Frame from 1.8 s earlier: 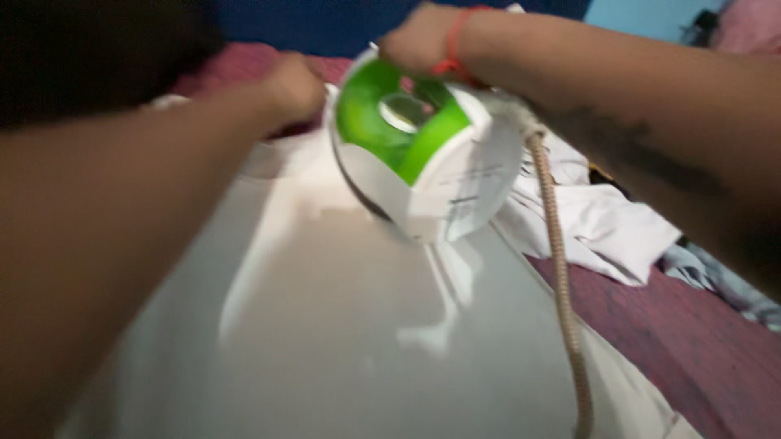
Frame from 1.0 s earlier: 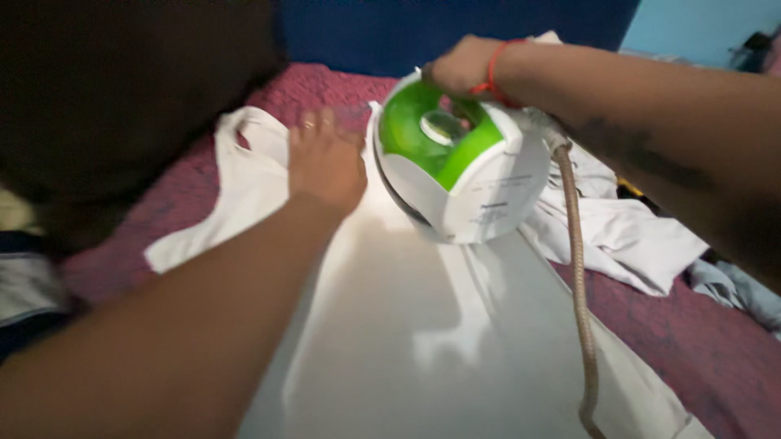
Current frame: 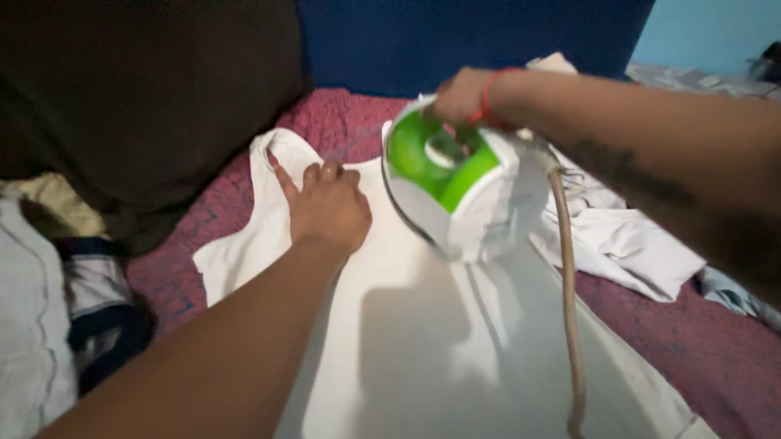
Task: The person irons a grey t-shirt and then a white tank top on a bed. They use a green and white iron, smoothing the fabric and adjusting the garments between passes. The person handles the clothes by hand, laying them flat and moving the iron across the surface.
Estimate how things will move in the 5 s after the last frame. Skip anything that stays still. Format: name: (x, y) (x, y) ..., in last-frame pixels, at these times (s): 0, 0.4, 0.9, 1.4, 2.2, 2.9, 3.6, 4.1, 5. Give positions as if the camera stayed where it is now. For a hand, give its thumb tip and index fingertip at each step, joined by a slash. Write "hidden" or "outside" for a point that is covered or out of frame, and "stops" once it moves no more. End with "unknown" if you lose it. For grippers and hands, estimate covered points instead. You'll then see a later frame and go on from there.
green and white iron: (461, 177) (479, 250) (445, 199) (428, 199) (394, 206) (386, 217) (399, 246) (379, 250) (349, 208)
white tank top: (403, 305) (403, 305) (403, 305) (403, 305) (403, 320) (390, 324) (389, 310) (381, 321) (382, 319)
left hand: (353, 196)/(348, 185) (351, 196)/(350, 174) (338, 196)/(323, 164) (313, 192)/(284, 160) (285, 135)/(276, 130) (272, 187)/(259, 153) (289, 227)/(268, 196) (243, 200)/(236, 206) (255, 200)/(250, 202)
right hand: (419, 111)/(434, 118) (436, 172)/(444, 150) (400, 138)/(411, 136) (384, 129)/(390, 124) (338, 141)/(346, 131) (340, 151)/(346, 132) (340, 185)/(341, 163) (325, 186)/(319, 167) (292, 143)/(317, 136)

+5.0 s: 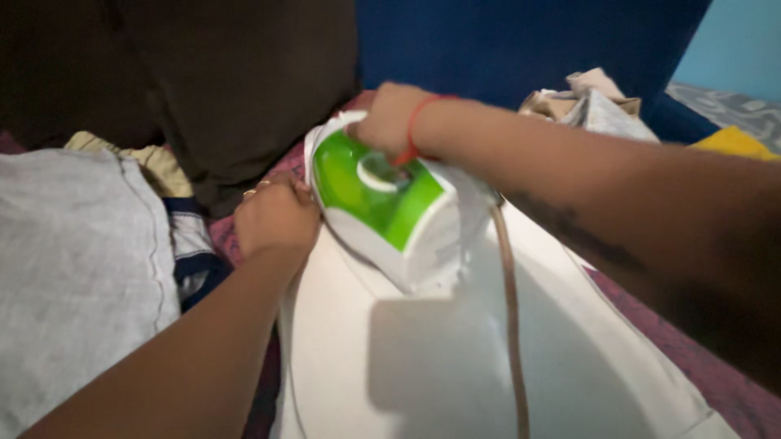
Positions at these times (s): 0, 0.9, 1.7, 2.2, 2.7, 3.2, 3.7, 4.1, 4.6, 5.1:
green and white iron: (390, 201) (403, 222) (510, 320) (517, 389) (516, 393) outside (505, 294) (645, 365) (725, 328) outside
white tank top: (427, 311) (413, 345) stops
left hand: (301, 187)/(294, 189) (328, 237)/(327, 211) (364, 282)/(349, 247) (353, 292)/(336, 252) (355, 296)/(334, 256) (374, 301)/(346, 255) (378, 300)/(348, 250) (374, 300)/(344, 253) (365, 297)/(337, 252) (331, 284)/(300, 241)
right hand: (344, 134)/(366, 129) (365, 150)/(378, 137) (442, 218)/(437, 196) (451, 241)/(463, 203) (453, 239)/(471, 202) (496, 284)/(518, 239) (461, 189)/(484, 170) (571, 242)/(563, 206) (680, 244)/(669, 205) (634, 297)/(627, 220)

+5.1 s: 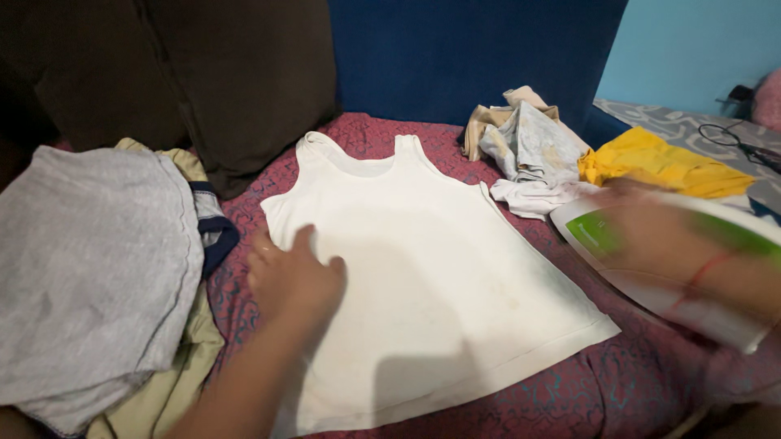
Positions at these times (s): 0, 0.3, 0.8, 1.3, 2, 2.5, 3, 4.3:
white tank top: (409, 274) (430, 276) (442, 287) (456, 300) (407, 270) (370, 290) (414, 285) (389, 309)
left hand: (334, 263)/(305, 230) (327, 247)/(337, 228) (380, 242)/(372, 195) (381, 242)/(388, 171) (363, 267)/(373, 269) (330, 150)/(329, 136) (386, 149)/(383, 143) (303, 195)/(290, 199)
right hand: (582, 252)/(571, 192) (342, 406)/(340, 294) (374, 280)/(426, 200) (427, 242)/(420, 193) (471, 288)/(465, 274) (522, 240)/(534, 221) (573, 233)/(578, 218) (473, 270)/(479, 234)

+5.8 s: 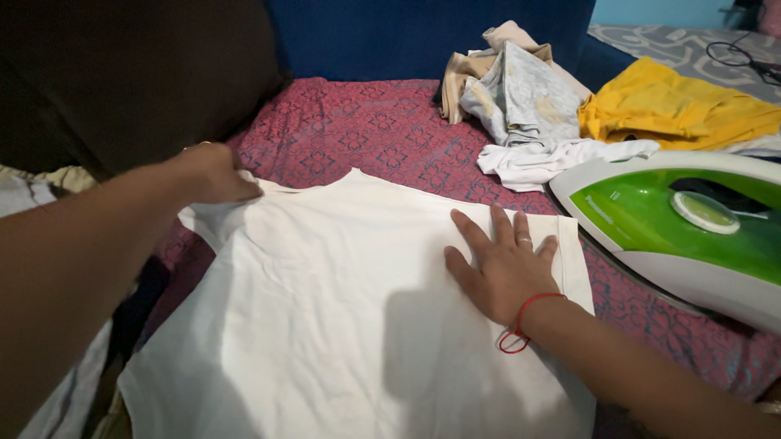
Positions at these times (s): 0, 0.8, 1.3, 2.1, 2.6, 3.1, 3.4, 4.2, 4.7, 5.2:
green and white iron: (686, 232) (686, 232) (686, 232) (688, 240) (681, 293) (586, 250) (656, 338) (649, 353) (569, 281) (515, 271)
white tank top: (354, 305) (368, 324) stops
left hand: (253, 196)/(237, 182) (323, 172)/(325, 164) (403, 216)/(386, 183) (438, 263)/(426, 231) (421, 261)/(407, 224) (418, 261)/(395, 222) (417, 261)/(391, 222) (409, 261)/(380, 224) (390, 258)/(373, 227) (384, 257)/(368, 228)
right hand: (447, 258)/(455, 211) (440, 256)/(439, 212) (453, 244)/(465, 204) (654, 190)/(663, 159) (643, 200)/(617, 168) (540, 172)/(532, 146) (602, 233)/(588, 194) (575, 239)/(580, 197) (506, 208)/(502, 176) (453, 190)/(463, 152)

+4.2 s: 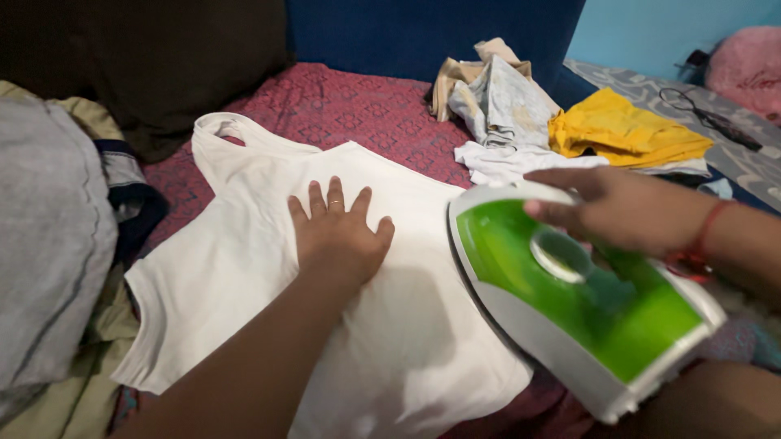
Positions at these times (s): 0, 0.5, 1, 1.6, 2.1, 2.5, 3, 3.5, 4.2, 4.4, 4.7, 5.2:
green and white iron: (574, 293) (519, 228) (481, 217) (483, 252) (429, 178) (453, 240) (411, 181) (428, 250) (409, 230) (380, 218) (325, 167) (366, 238)
white tank top: (336, 278) (336, 278) (336, 278) (336, 278) (336, 278) (336, 278) (336, 278) (317, 281) (318, 275) (313, 278) (350, 281) (319, 287)
left hand: (386, 223)/(363, 189) (369, 217)/(356, 189) (364, 215)/(352, 188) (345, 218)/(340, 190) (357, 201)/(340, 171) (338, 206)/(328, 179) (297, 195)/(291, 154) (248, 149)/(241, 157) (201, 79)/(204, 47) (209, 82)/(207, 48) (213, 110)/(189, 83) (221, 176)/(219, 180)
right hand: (531, 211)/(541, 182) (477, 179)/(478, 156) (434, 158)/(447, 130) (434, 174)/(445, 155) (386, 114)/(406, 118) (398, 167)/(405, 137) (366, 119)/(379, 105) (372, 185)/(379, 152) (356, 181)/(354, 144) (332, 163)/(323, 132) (274, 110)/(277, 98) (319, 181)/(309, 147)

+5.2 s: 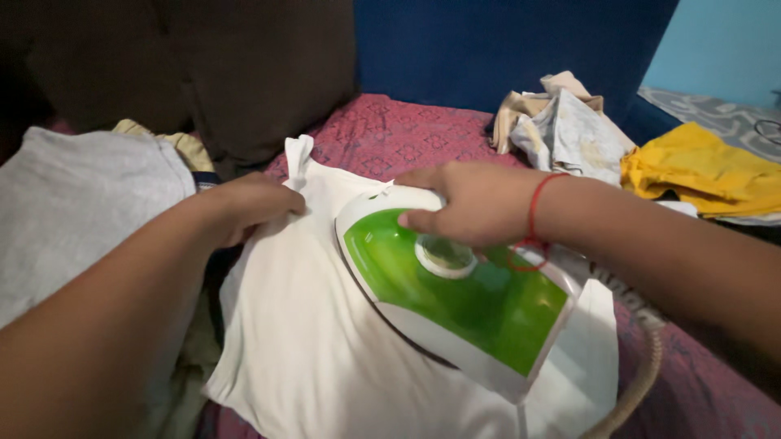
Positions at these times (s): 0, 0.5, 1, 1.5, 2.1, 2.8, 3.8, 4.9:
green and white iron: (454, 287) (428, 243) (448, 284) (395, 221) (415, 273) (487, 314) (508, 282) (543, 249)
white tank top: (390, 323) (423, 331) (398, 321) (412, 311) (400, 319) (403, 312) stops
left hand: (308, 210)/(304, 213) (243, 227)/(225, 222) (313, 166)/(302, 180) (299, 177)/(291, 175) (279, 188)/(271, 185) (333, 213)/(344, 196) (384, 244)/(378, 221) (440, 254)/(427, 221)
right hand: (403, 224)/(392, 190) (379, 185)/(376, 159) (411, 218)/(402, 191) (355, 163)/(358, 151) (374, 206)/(362, 181) (443, 240)/(450, 207) (469, 209)/(483, 182) (498, 186)/(506, 162)

